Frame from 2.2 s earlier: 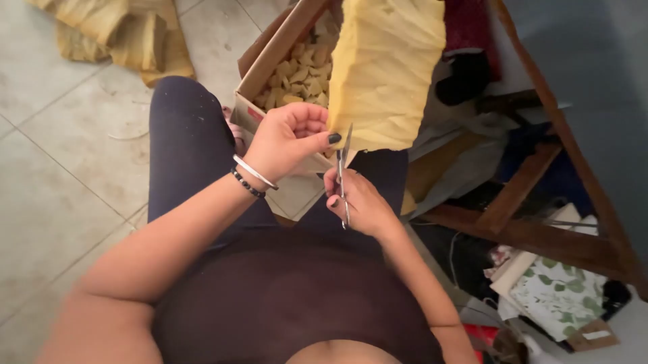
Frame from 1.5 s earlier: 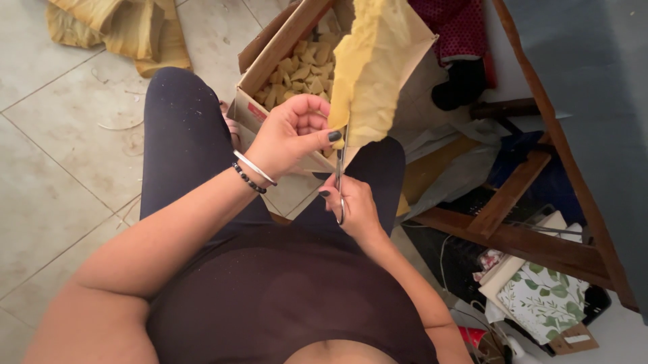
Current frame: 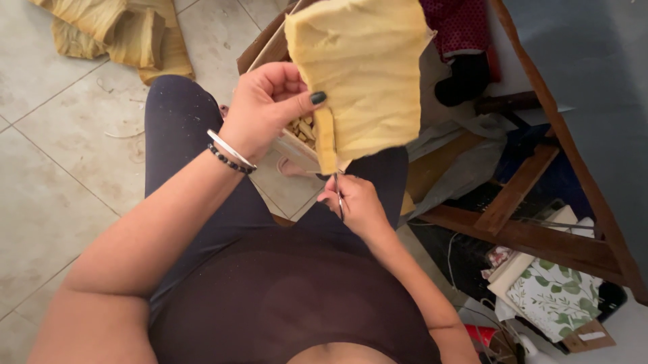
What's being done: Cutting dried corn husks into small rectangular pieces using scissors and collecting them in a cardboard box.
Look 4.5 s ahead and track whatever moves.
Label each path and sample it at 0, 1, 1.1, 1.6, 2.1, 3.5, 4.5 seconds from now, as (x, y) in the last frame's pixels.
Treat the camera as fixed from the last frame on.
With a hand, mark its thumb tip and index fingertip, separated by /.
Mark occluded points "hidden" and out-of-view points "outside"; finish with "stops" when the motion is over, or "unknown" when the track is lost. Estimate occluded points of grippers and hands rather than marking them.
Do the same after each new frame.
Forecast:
metal scissors: (338, 187) (336, 167) (335, 156) (340, 126) (336, 164) (417, 208) (401, 187)
wide yellow husk sheet: (359, 81) (365, 103) (364, 105) (372, 127) (369, 124) (345, 141) (348, 163)
left hand: (322, 100)/(317, 81) (329, 105)/(314, 78) (327, 96)/(315, 77) (332, 120)/(328, 102) (326, 109)/(319, 98) (358, 93)/(361, 74) (364, 112)/(388, 71)
right hand: (316, 193)/(329, 199) (312, 182)/(328, 167) (315, 184)/(325, 173) (328, 180)/(328, 175) (327, 190)/(327, 195) (391, 215)/(424, 206) (376, 201)/(391, 151)

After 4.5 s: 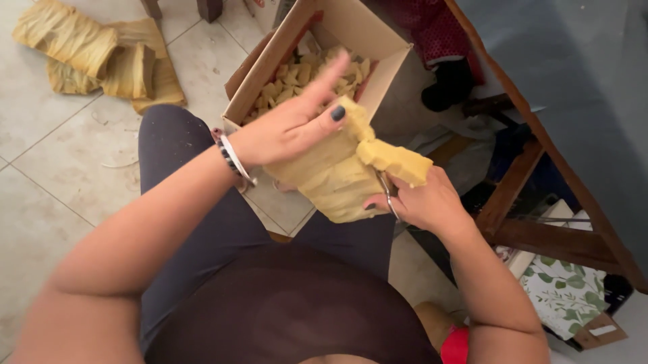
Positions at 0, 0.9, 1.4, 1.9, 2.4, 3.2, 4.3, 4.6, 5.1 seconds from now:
metal scissors: (387, 190) (348, 181) (311, 145) (320, 113) (295, 99) (298, 101) (309, 122) (316, 138) (327, 160)
wide yellow husk sheet: (329, 170) (311, 192) (303, 177) (277, 133) (264, 128) (258, 128) (257, 113) (430, 9) hidden
narrow yellow husk strip: hidden hidden (347, 179) (352, 94) (319, 25) (307, 27) (242, 0) outside (275, 119)
left hand: (338, 120)/(359, 81) (315, 153)/(317, 149) (307, 171)/(328, 105) (300, 59)/(281, 65) (271, 46)/(261, 51) (257, 52)/(249, 56) unknown
right hand: (363, 205)/(375, 156) (334, 202)/(343, 171) (325, 187)/(342, 184) (306, 129)/(337, 125) (284, 113)/(324, 117) (308, 128)/(332, 128) (288, 130)/(300, 140) (377, 103)/(379, 111) (368, 189)/(363, 189)

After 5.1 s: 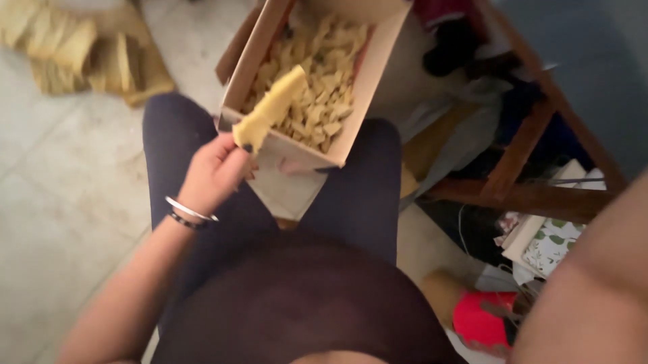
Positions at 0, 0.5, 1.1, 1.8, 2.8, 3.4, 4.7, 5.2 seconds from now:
metal scissors: (328, 145) (339, 163) (336, 167) (335, 150) (339, 142) (329, 149) (332, 146) (332, 158)
narrow yellow husk strip: (270, 106) (296, 126) (293, 133) (283, 137) (280, 123) (289, 132) (300, 124) (309, 128)
left hand: (248, 150)/(255, 156) (268, 160)/(270, 176) (263, 158)/(263, 175) (276, 157)/(272, 120) (263, 140)/(273, 111) (286, 153)/(280, 121) (298, 145)/(300, 112) (302, 146)/(307, 110)
right hand: (374, 172)/(368, 172) (334, 192)/(330, 192) (330, 189)/(332, 194) (328, 177)/(337, 193) (337, 171)/(344, 187) (322, 172)/(333, 196) (324, 174)/(332, 187) (324, 185)/(328, 188)

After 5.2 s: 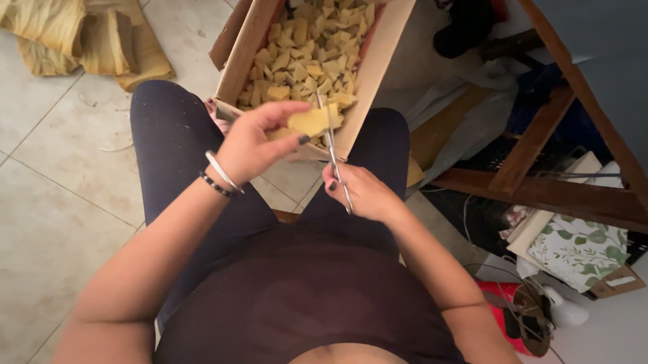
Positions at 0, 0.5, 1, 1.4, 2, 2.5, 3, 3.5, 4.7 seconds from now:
narrow yellow husk strip: (309, 121) (301, 111) (305, 111) (300, 122) (295, 115) (296, 108) (296, 103) (298, 113) (302, 102)
left hand: (301, 141)/(306, 102) (295, 126)/(291, 92) (298, 121)/(295, 94) (311, 132)/(309, 102) (302, 128)/(296, 105) (293, 113)/(291, 91) (292, 106)/(286, 85) (290, 118)/(290, 99) (296, 109)/(292, 100)
right hand: (325, 181)/(329, 183) (327, 184)/(329, 187) (324, 178)/(329, 189) (320, 173)/(331, 193) (327, 177)/(344, 192) (329, 191)/(344, 188) (328, 181)/(334, 188) (319, 182)/(329, 195) (320, 182)/(321, 185)

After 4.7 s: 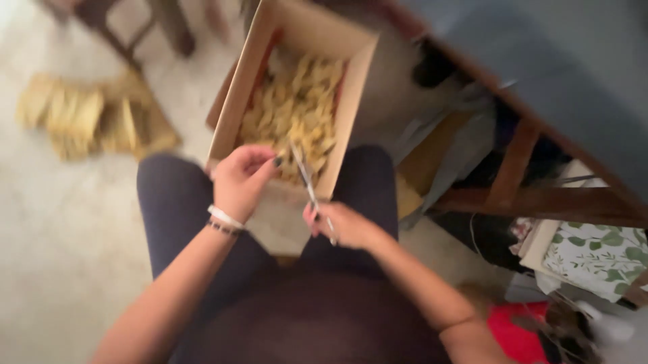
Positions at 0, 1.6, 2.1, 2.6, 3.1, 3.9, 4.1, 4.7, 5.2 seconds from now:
metal scissors: (309, 187) hidden hidden (374, 170) (317, 225) (304, 211) (304, 210) (315, 235) (312, 215)
wide yellow husk sheet: hidden hidden hidden (202, 170) (206, 157) (227, 161) (229, 165) (249, 188) (258, 175)

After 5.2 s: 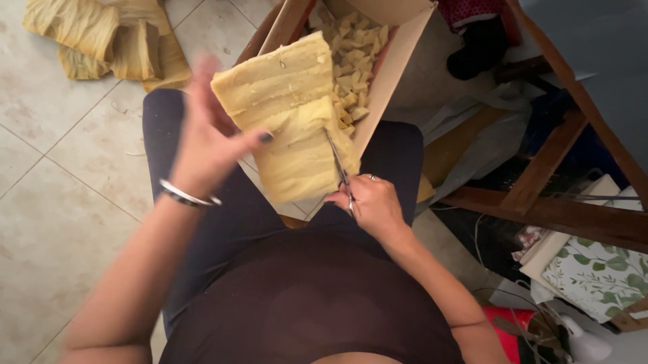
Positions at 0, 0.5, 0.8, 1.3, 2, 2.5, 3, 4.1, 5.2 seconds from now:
metal scissors: (340, 169) (357, 202) (331, 162) (364, 209) hidden hidden (363, 192) (352, 162) (356, 109)
wide yellow husk sheet: (292, 116) (294, 129) (309, 149) (308, 143) (310, 156) (313, 150) (310, 161) (311, 163) (310, 133)
narrow yellow husk strip: hidden hidden hidden hidden hidden hidden (343, 176) (340, 171) (256, 16)
left hand: (269, 136)/(215, 59) (286, 143)/(273, 102) (303, 154)/(296, 114) (302, 145)/(310, 95) (313, 145)/(315, 124) (311, 124)/(320, 108) (320, 134)/(327, 124) (326, 140)/(344, 124) (273, 29)/(274, 48)
right hand: (327, 200)/(348, 196) (336, 220)/(362, 201) (334, 212)/(358, 187) (339, 204)/(365, 196) (348, 189)/(358, 185) (348, 183)/(354, 181) (362, 182)/(363, 178) (356, 156)/(360, 155) (329, 150)/(351, 140)

